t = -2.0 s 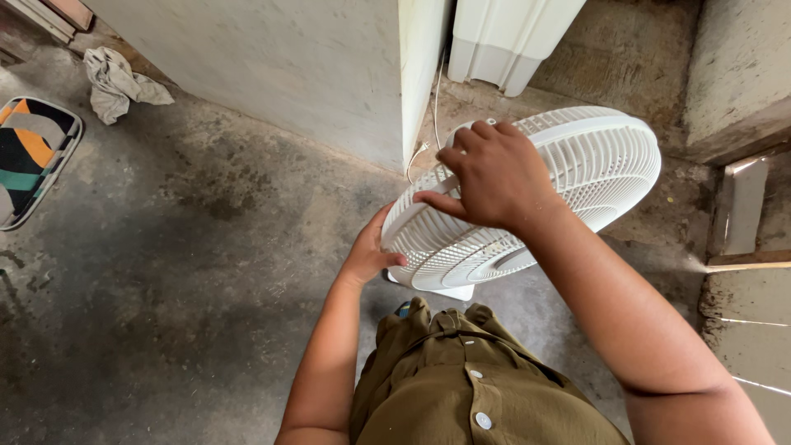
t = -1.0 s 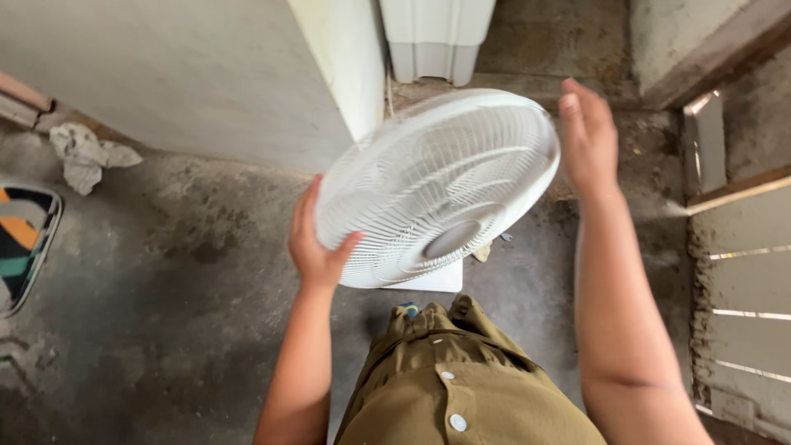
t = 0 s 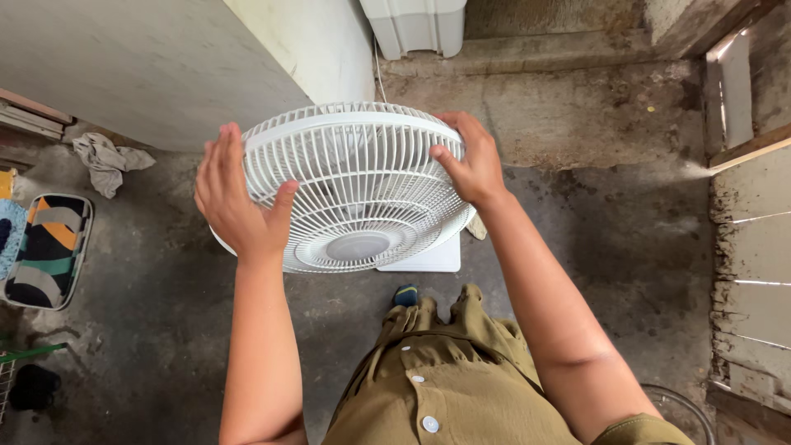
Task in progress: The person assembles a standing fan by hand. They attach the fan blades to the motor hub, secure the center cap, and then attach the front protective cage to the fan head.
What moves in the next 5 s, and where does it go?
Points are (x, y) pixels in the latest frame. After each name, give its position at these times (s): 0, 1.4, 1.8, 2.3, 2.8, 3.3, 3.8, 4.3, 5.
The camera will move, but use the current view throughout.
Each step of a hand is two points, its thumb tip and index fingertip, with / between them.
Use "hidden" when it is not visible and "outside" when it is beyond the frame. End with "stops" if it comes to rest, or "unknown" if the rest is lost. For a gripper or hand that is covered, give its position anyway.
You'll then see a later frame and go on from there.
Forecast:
white standing fan: (346, 192) (352, 187) (361, 180) (366, 180) (373, 176) (370, 174) (369, 172) (372, 170) (359, 178)
left hand: (297, 180)/(232, 129) (376, 140)/(334, 103) (323, 128)/(290, 102) (323, 128)/(285, 96) (352, 143)/(301, 88) (369, 137)/(326, 86) (378, 125)/(336, 84) (371, 134)/(329, 88) (354, 143)/(306, 94)
right hand: (428, 148)/(439, 119) (450, 141)/(439, 102) (439, 188)/(450, 133) (487, 134)/(466, 126) (467, 192)/(491, 147) (441, 190)/(489, 127) (440, 192)/(485, 129) (520, 150)/(507, 130) (494, 152)/(453, 165)

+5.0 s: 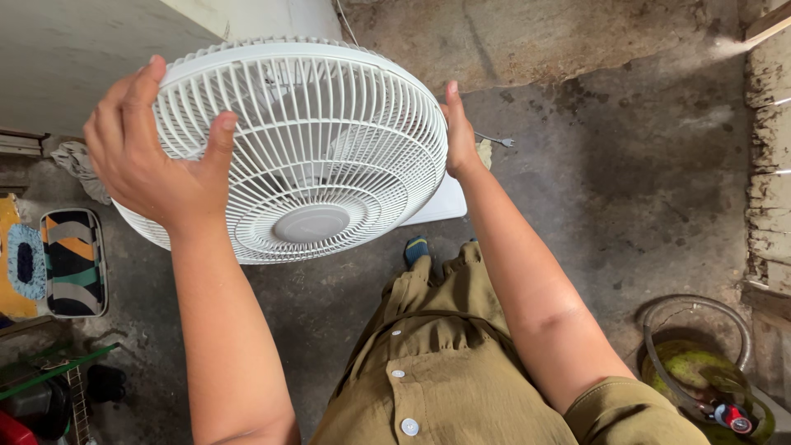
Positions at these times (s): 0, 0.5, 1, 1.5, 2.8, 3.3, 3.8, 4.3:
white standing fan: (289, 153) (286, 147) (287, 149) (314, 147) (370, 142) (395, 143) (407, 153) (391, 124)
left hand: (235, 120)/(166, 71) (185, 126)/(123, 82) (165, 159)/(93, 112) (185, 262)/(205, 224) (212, 261)/(234, 231) (236, 271)/(246, 227) (239, 266)/(251, 226) (226, 237)/(244, 213)
right hand: (456, 86)/(416, 111) (437, 112)/(420, 93) (481, 90)/(438, 75) (471, 128)/(449, 116) (474, 129)/(457, 123) (467, 130)/(449, 125) (469, 134)/(452, 128) (482, 139)/(466, 127)

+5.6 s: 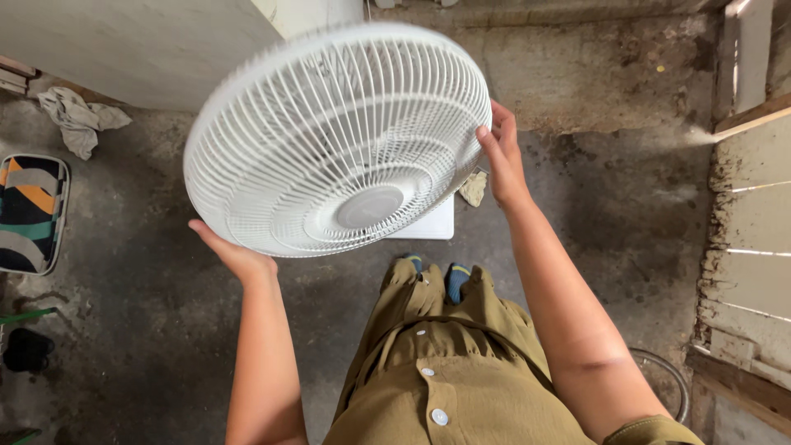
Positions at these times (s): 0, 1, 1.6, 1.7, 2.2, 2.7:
white standing fan: (339, 142) (343, 157) (361, 166) (370, 165) (358, 186) (358, 186)
left hand: (191, 233)/(211, 202) (201, 238)/(226, 205) (237, 258)/(261, 227) (262, 259)/(280, 233) (417, 224)/(414, 225) (493, 163)/(493, 170)
right hand: (480, 130)/(488, 105) (534, 129)/(500, 112) (577, 109)/(535, 102) (581, 103)/(539, 101) (579, 76)/(543, 94) (573, 88)/(547, 108)

